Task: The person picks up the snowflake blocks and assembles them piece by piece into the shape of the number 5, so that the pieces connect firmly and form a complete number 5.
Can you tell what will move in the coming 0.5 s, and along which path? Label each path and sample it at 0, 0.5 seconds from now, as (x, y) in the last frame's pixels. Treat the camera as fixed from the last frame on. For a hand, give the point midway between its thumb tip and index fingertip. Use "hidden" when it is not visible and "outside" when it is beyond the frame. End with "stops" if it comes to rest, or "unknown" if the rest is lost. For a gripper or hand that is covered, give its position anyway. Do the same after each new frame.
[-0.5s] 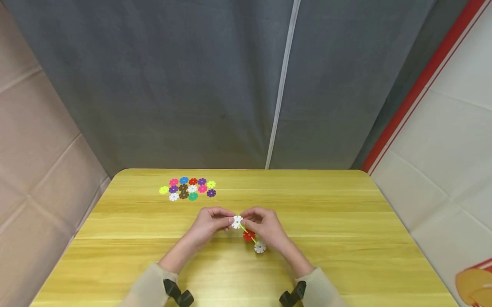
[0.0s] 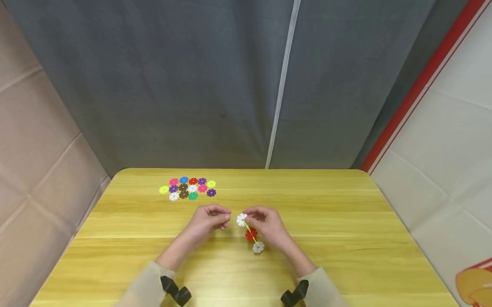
white snowflake block: (242, 220) (250, 214)
left hand: (229, 217) (202, 208)
right hand: (243, 219) (252, 215)

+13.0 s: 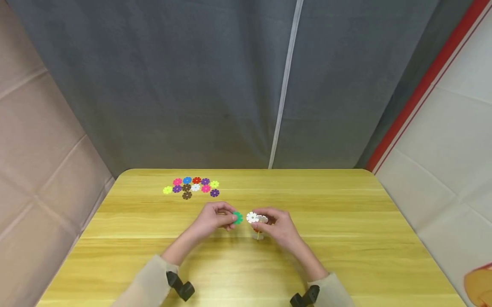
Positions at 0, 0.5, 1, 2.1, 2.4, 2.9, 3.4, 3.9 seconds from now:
green snowflake block: (237, 218) (241, 218) (242, 221) (247, 221) stops
left hand: (236, 219) (240, 219) (240, 223) (244, 223) (243, 222) (244, 221) (240, 222) (196, 203)

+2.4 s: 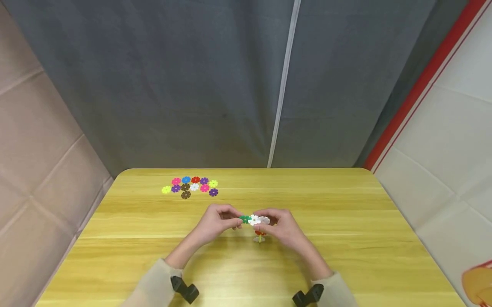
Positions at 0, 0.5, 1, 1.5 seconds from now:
left hand: (242, 222) (243, 221) (239, 222) (195, 202)

